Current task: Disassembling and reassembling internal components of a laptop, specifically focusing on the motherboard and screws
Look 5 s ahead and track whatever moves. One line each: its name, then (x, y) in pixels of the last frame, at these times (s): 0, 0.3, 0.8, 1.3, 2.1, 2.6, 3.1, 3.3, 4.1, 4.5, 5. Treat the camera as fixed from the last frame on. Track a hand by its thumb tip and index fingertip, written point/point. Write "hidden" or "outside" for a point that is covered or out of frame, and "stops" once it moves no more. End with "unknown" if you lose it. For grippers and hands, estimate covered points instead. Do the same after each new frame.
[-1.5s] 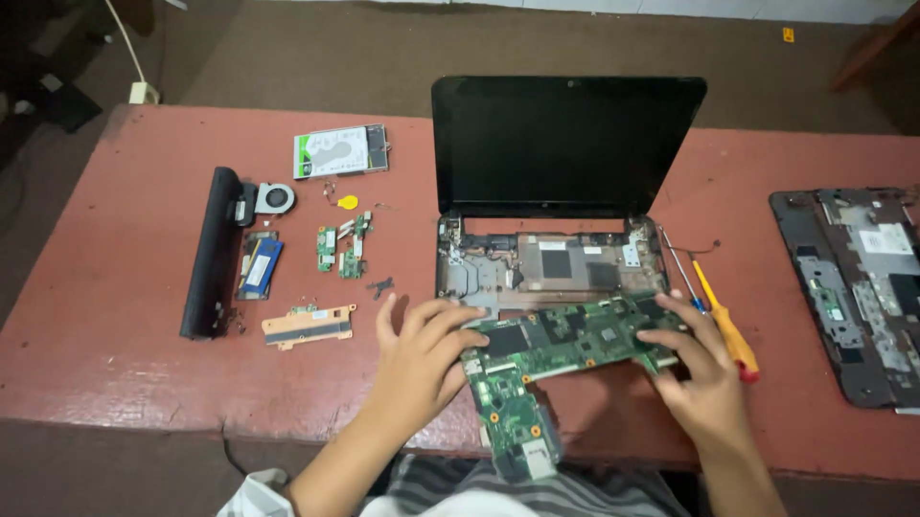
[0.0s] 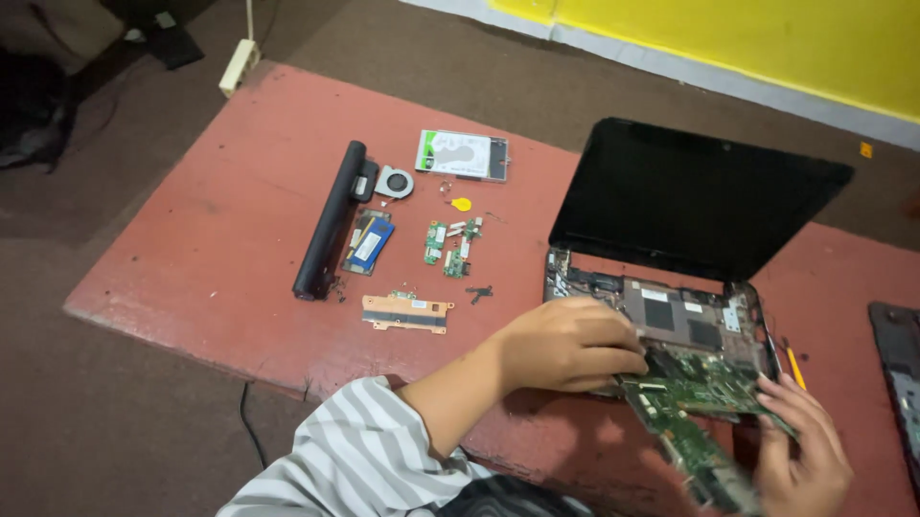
green L-shaped laptop motherboard: (693, 398) (677, 346) (642, 288) (644, 307) (725, 418) (791, 384) (719, 354) (693, 338) (656, 288) (655, 294) (662, 300)
left hand: (619, 373)/(642, 365) (604, 324)/(612, 313) (587, 292)/(579, 285) (594, 323)/(590, 309) (608, 383)/(631, 313) (616, 391)/(632, 275) (608, 377)/(625, 277) (608, 360)/(616, 285) (583, 302)/(546, 217) (595, 300)/(581, 293) (575, 275)/(568, 277)
right hand: (769, 407)/(759, 398) (789, 355)/(797, 345) (665, 320)/(710, 281) (631, 337)/(693, 303) (708, 392)/(747, 355) (691, 368)/(733, 317) (637, 370)/(676, 280) (626, 348)/(637, 319) (718, 327)/(688, 334) (759, 331)/(696, 309) (737, 329)/(708, 316)

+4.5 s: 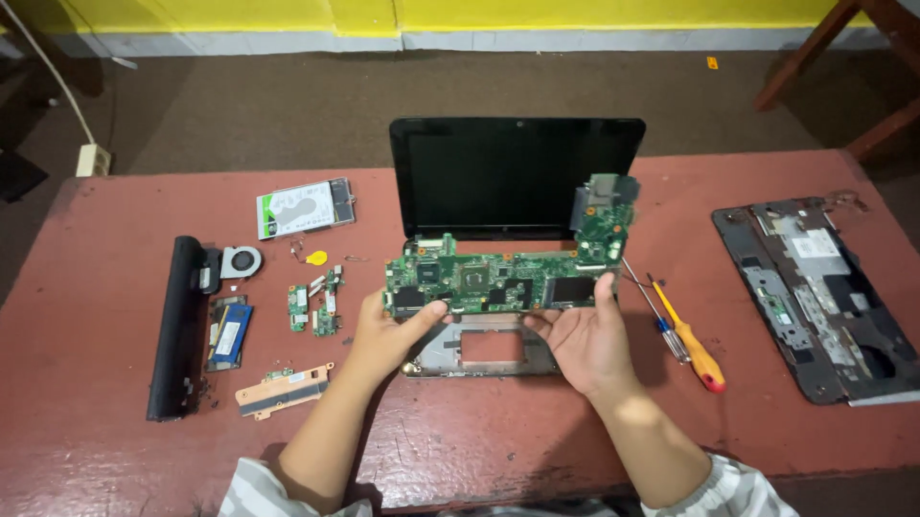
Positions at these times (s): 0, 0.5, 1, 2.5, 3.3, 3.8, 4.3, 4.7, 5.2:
green L-shaped laptop motherboard: (512, 279) (520, 282) (517, 284) (502, 286) (498, 291) (495, 300) (499, 300) (497, 290) (515, 278)
left hand: (454, 307)/(441, 303) (426, 291)/(423, 294) (433, 299)/(427, 296) (412, 287)/(408, 292) (417, 293)/(411, 295) (443, 312)/(405, 276) (441, 307)/(403, 278) (397, 289)/(377, 250) (358, 272)/(387, 286)
right hand: (614, 278)/(559, 276) (599, 281)/(573, 277) (566, 299)/(569, 281) (565, 290)/(563, 278) (561, 294)/(562, 278) (549, 296)/(552, 277) (550, 302)/(556, 282) (567, 293)/(566, 279) (583, 290)/(578, 280)

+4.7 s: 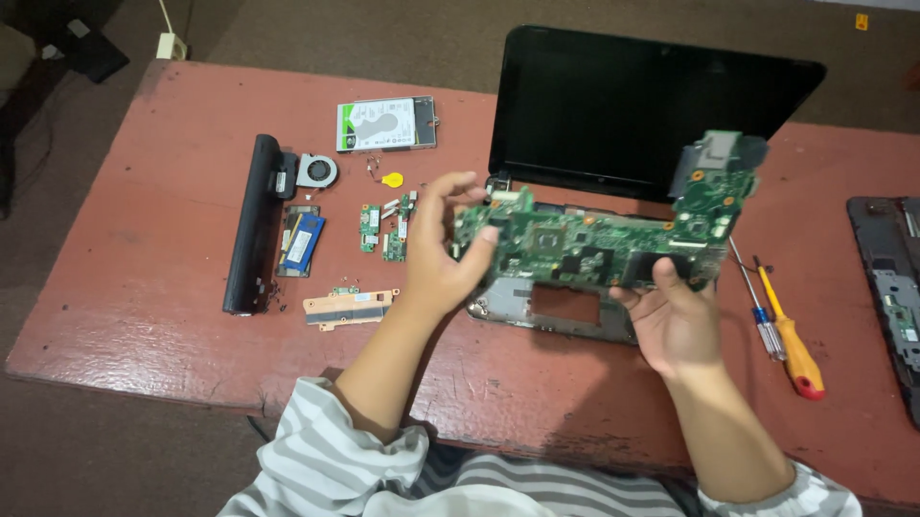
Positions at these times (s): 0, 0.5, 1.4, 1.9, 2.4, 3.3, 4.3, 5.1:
green L-shaped laptop motherboard: (594, 246) (612, 236) (608, 237) (612, 243) (617, 263) (698, 269) (664, 243) (607, 277)
left hand: (490, 227)/(475, 180) (449, 202)/(472, 222) (479, 224)/(464, 242) (507, 234)/(499, 240) (521, 242)/(513, 250) (562, 347)/(558, 316) (571, 345)/(555, 308) (573, 340)/(571, 305)
right hand: (665, 262)/(667, 247) (678, 263)/(675, 250) (676, 263)/(672, 248) (674, 256)/(701, 231) (581, 313)/(631, 249) (651, 308)/(717, 275) (639, 286)/(681, 266) (600, 319)/(622, 288)

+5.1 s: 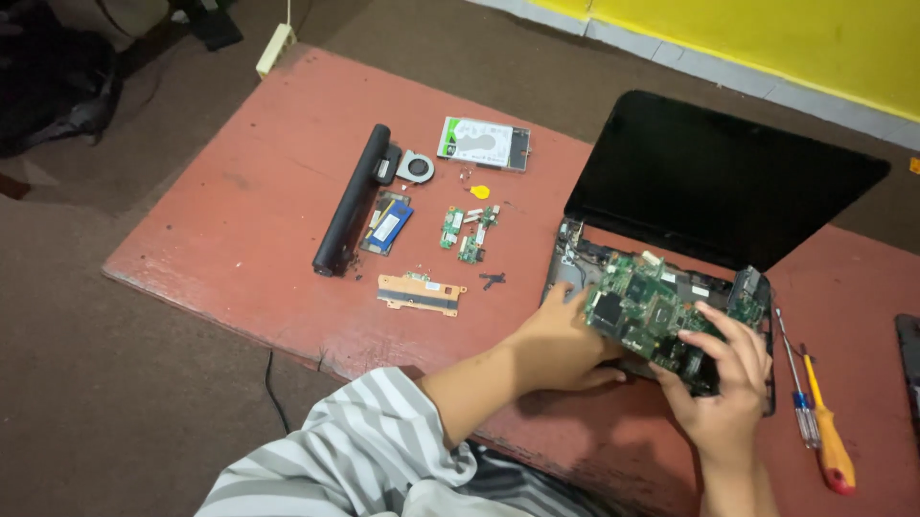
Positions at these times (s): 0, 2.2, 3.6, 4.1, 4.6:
green L-shaped laptop motherboard: (676, 319) outside (908, 487) stops
left hand: (621, 374)/(624, 342) (621, 390)/(625, 364) (606, 416)/(611, 382) stops
right hand: (658, 358)/(685, 334) outside (778, 404)/(780, 385) (769, 425)/(765, 400) (765, 455)/(762, 429)

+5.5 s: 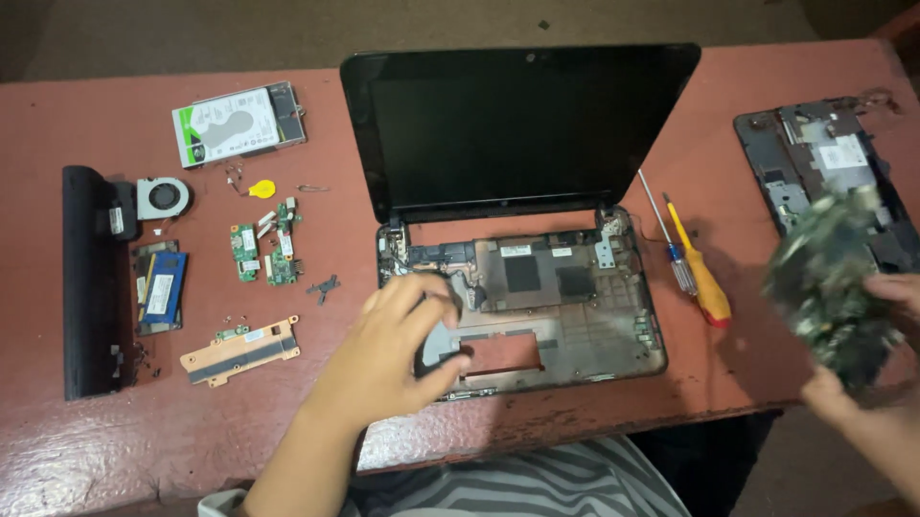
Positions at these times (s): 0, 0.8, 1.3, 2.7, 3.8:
green L-shaped laptop motherboard: (831, 294) (544, 341) (538, 339) (785, 348) (811, 353)
left hand: (466, 362)/(452, 328) (440, 355)/(455, 286) (420, 357)/(456, 284) (453, 344)/(486, 268) (606, 341)/(637, 273)
right hand: (808, 368)/(861, 287) (593, 373)/(543, 327) (582, 377)/(532, 331) (796, 340)/(811, 315) (753, 391)/(834, 339)

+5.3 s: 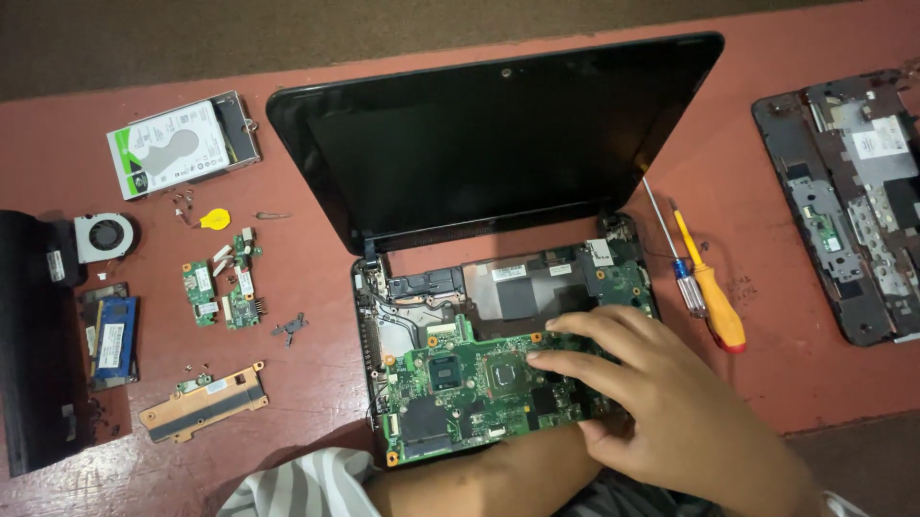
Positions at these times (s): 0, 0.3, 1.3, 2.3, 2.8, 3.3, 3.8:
left hand: (615, 465)/(610, 440) (607, 450)/(603, 435) (562, 469)/(585, 432) (450, 344)/(484, 344) (484, 340)/(489, 312) (453, 434)/(432, 342) (436, 450)/(422, 374)
right hand: (587, 415)/(529, 362) (578, 420)/(527, 372) (584, 420)/(554, 377) (580, 424)/(562, 405) (583, 426)/(543, 385) (584, 424)/(543, 382) (581, 425)/(541, 378)

